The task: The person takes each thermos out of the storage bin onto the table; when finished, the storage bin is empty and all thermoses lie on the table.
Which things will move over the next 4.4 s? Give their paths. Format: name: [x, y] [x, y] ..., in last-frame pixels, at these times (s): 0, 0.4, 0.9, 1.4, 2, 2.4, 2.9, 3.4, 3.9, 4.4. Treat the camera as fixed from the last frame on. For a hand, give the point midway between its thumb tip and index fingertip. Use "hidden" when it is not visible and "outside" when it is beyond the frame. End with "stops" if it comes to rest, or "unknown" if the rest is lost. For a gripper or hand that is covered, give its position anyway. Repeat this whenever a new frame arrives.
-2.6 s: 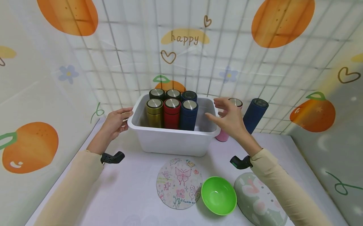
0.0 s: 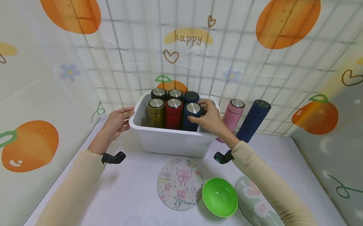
navy thermos with silver lid: [191, 118] [192, 118] [194, 119] [198, 116] [203, 113] [208, 110] [216, 104] [222, 101] [227, 99] [237, 99]
right hand: [192, 110] [190, 110] [193, 112] [199, 107] [209, 100] [215, 95] [224, 88] [233, 85] [242, 83] [254, 84]

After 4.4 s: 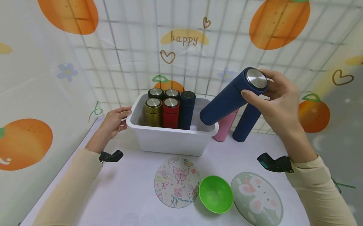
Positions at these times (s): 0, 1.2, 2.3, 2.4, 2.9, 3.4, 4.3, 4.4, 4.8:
navy thermos with silver lid: [231, 97] [255, 107] [262, 122] [263, 122] [269, 125] [270, 127] [274, 127] stops
right hand: [247, 83] [272, 96] [276, 110] [277, 109] [282, 112] [283, 113] [285, 111] stops

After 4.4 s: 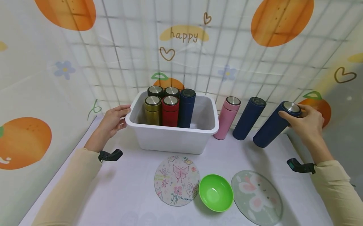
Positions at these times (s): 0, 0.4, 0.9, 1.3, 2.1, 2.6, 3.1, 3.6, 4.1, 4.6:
right hand: [286, 108] [287, 108] [284, 106] [280, 106] [281, 108] [288, 104] [296, 96] [294, 91] [279, 92] [260, 93]

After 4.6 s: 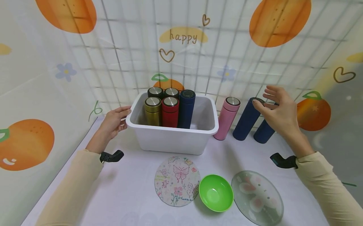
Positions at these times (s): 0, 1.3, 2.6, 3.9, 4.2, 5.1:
right hand: [259, 93] [230, 89] [211, 86] [203, 80] [201, 81] [188, 90]

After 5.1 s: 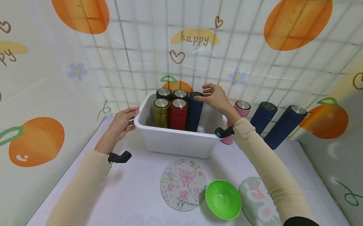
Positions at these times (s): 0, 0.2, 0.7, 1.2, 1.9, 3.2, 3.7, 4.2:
navy thermos with black lid: [194, 113] [194, 113] [194, 113] [194, 113] [195, 113] [207, 107] [210, 103] [218, 99]
right hand: [197, 92] [195, 95] [193, 99] [194, 101] [194, 102] [208, 92] [213, 88] [221, 82]

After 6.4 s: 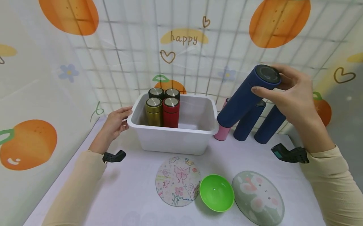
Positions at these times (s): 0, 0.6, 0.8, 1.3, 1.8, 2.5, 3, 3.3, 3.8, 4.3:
navy thermos with black lid: [247, 97] [259, 104] [261, 109] [265, 115] [271, 122] [279, 130] [284, 132] [287, 133] [294, 135] [297, 134]
right hand: [257, 80] [268, 90] [271, 93] [276, 100] [282, 107] [290, 116] [295, 118] [298, 119] [307, 120] [311, 118]

